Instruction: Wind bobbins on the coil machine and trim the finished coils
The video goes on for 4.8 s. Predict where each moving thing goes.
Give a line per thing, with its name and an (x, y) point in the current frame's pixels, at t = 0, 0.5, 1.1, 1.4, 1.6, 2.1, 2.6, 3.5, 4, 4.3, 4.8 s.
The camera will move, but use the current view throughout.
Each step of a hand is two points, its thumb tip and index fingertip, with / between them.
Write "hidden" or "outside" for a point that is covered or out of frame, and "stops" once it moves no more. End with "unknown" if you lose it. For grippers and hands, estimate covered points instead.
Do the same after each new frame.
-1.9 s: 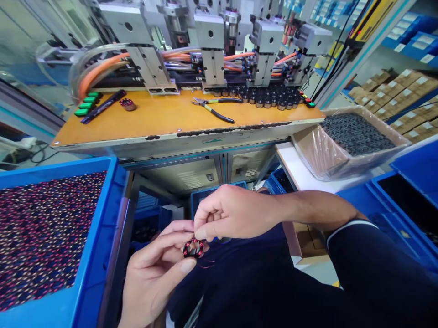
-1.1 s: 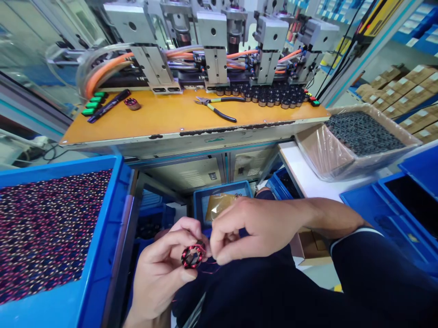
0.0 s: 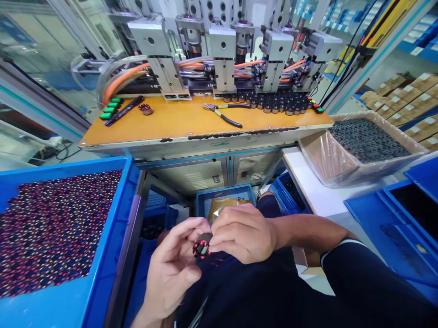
red wire-wound stator coil: (202, 247) (195, 242) (200, 257) (194, 241) (197, 243) (202, 229) (209, 238) (206, 225) (202, 224) (204, 225) (211, 213)
left hand: (200, 263)/(202, 225) (188, 275)/(190, 252) (197, 266)/(210, 249) (197, 272)/(181, 259) (170, 277)/(168, 249) (202, 252)/(193, 241) (203, 242)/(219, 235) (204, 239)/(198, 230) (208, 232)/(193, 225) (208, 236)/(190, 228) (208, 231)/(195, 212)
right hand: (209, 251)/(208, 245) (209, 240)/(209, 244) (210, 259)/(210, 256) (208, 234)/(209, 238) (204, 242)/(206, 239) (213, 231)/(215, 229) (218, 244)/(217, 239) (217, 223)/(220, 229) (206, 242)/(217, 234) (205, 244)/(201, 223) (218, 219)/(216, 212)

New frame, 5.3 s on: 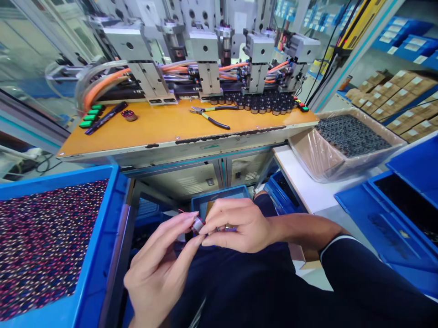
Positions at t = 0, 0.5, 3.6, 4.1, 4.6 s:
red wire-wound stator coil: (198, 225) (197, 228) (155, 235) (164, 237) (164, 241)
green and black handled wire cutters: (211, 114) (211, 114) (207, 232) (211, 244) (206, 247)
left hand: (199, 238)/(194, 222) (199, 235)/(193, 227) (164, 243)/(155, 241) (170, 252)/(126, 250) (170, 255)/(131, 253)
right hand: (201, 247)/(199, 237) (211, 221)/(216, 224) (224, 263)/(197, 232) (236, 274)/(195, 238) (232, 277)/(190, 243)

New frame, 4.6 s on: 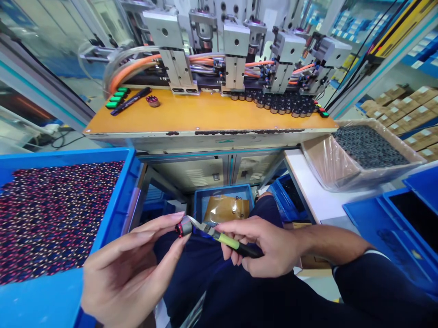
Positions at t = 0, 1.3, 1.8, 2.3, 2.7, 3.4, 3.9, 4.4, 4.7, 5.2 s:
red wire-wound stator coil: (183, 227) (138, 267) outside (79, 278) hidden hidden hidden hidden hidden hidden
red wire-wound stator coil: (153, 101) (153, 101) (153, 101) (153, 101) (153, 101) (158, 105) (182, 207) (189, 224) (186, 223) (195, 230)
green and black handled wire cutters: (222, 238) (204, 105) (216, 105) (208, 104) (209, 106) (214, 106) (221, 107) stops
left hand: (186, 241)/(157, 233) (130, 272)/(131, 257) (31, 325)/(40, 309) (84, 285)/(89, 276) (52, 215)/(36, 200) (170, 104)/(143, 81) (200, 211)/(172, 180) (201, 229)/(158, 194) (194, 229)/(156, 196) (199, 242)/(173, 211)
right hand: (244, 271)/(207, 232) (219, 125)/(205, 104) (216, 110)/(219, 103) (205, 112)/(216, 100) (212, 114)/(213, 107) (211, 112)/(216, 110) (209, 122)/(201, 107) (226, 226)/(225, 233) (230, 252)/(228, 247) (201, 236)/(205, 226)

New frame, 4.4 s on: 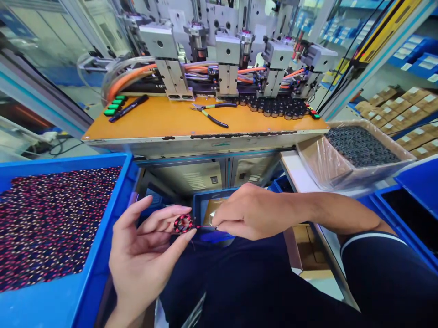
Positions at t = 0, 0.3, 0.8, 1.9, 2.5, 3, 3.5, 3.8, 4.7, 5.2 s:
red wire-wound stator coil: (183, 224) (181, 223) (189, 230) (187, 227) (192, 230) (193, 233) (201, 240) (200, 245) (190, 253) (184, 257)
left hand: (194, 229)/(152, 196) (188, 229)/(150, 197) (193, 242)/(165, 211) (195, 232)/(180, 212) (191, 234)/(190, 221) (194, 236)/(195, 225) (201, 243)/(201, 228) (200, 253)/(199, 234) (188, 265)/(188, 238) (183, 274)/(185, 241)
right hand: (219, 225)/(218, 233) (223, 250)/(221, 246) (194, 235)/(199, 226) (186, 234)/(200, 224) (195, 238)/(205, 221) (200, 228)/(209, 223) (203, 233)/(200, 220) (180, 238)/(192, 236) (200, 242)/(202, 245) (200, 244)/(200, 248)

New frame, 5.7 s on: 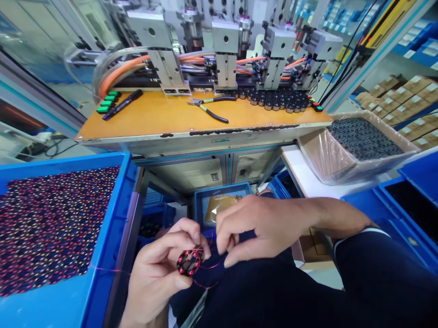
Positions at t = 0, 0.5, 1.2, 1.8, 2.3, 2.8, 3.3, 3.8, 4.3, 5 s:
red wire-wound stator coil: (190, 261) (193, 266) (198, 240) (196, 233) (205, 249) (188, 252) (181, 238) (188, 240) (183, 259) (185, 232)
left hand: (190, 280)/(195, 252) (188, 289)/(200, 261) (203, 255)/(196, 226) (199, 262)/(188, 248) (196, 257)/(214, 238) (154, 295)/(162, 258) (187, 277)/(163, 261) (191, 252)/(192, 237) (165, 257)/(195, 241) (192, 240)/(174, 232)
right hand: (218, 259)/(220, 254) (207, 270)/(199, 255) (204, 245)/(205, 242) (208, 233)/(208, 231) (214, 254)/(210, 247) (202, 238)/(205, 243) (202, 225)/(200, 230) (200, 241)/(200, 242) (194, 246)/(192, 250) (196, 224)/(204, 230)

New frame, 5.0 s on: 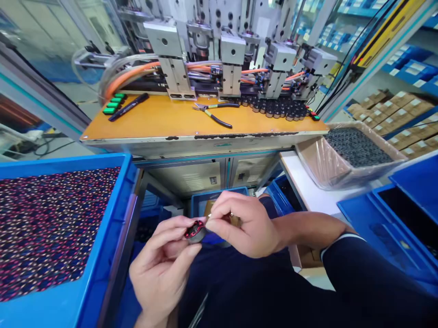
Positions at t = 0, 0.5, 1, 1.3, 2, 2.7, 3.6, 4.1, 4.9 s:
red wire-wound stator coil: (195, 231) (194, 230) (204, 214) (204, 216) (200, 225) (201, 231) (177, 224) (190, 222) (189, 223)
green and black handled wire cutters: (215, 111) (215, 111) (215, 111) (215, 111) (215, 111) (215, 111) (231, 151) (230, 240) (228, 238)
left hand: (200, 241)/(184, 232) (198, 241)/(182, 234) (201, 228)/(187, 214) (205, 228)/(196, 209) (200, 232)/(197, 224) (198, 244)/(204, 237) (180, 234)/(177, 227) (193, 233)/(188, 225) (193, 235)/(191, 226)
right hand: (207, 224)/(213, 230) (197, 251)/(194, 230) (209, 218)/(209, 210) (210, 228)/(208, 220) (227, 216)/(231, 220) (212, 218)/(219, 226) (244, 166)/(230, 148) (244, 262)/(216, 230) (242, 261)/(214, 232)

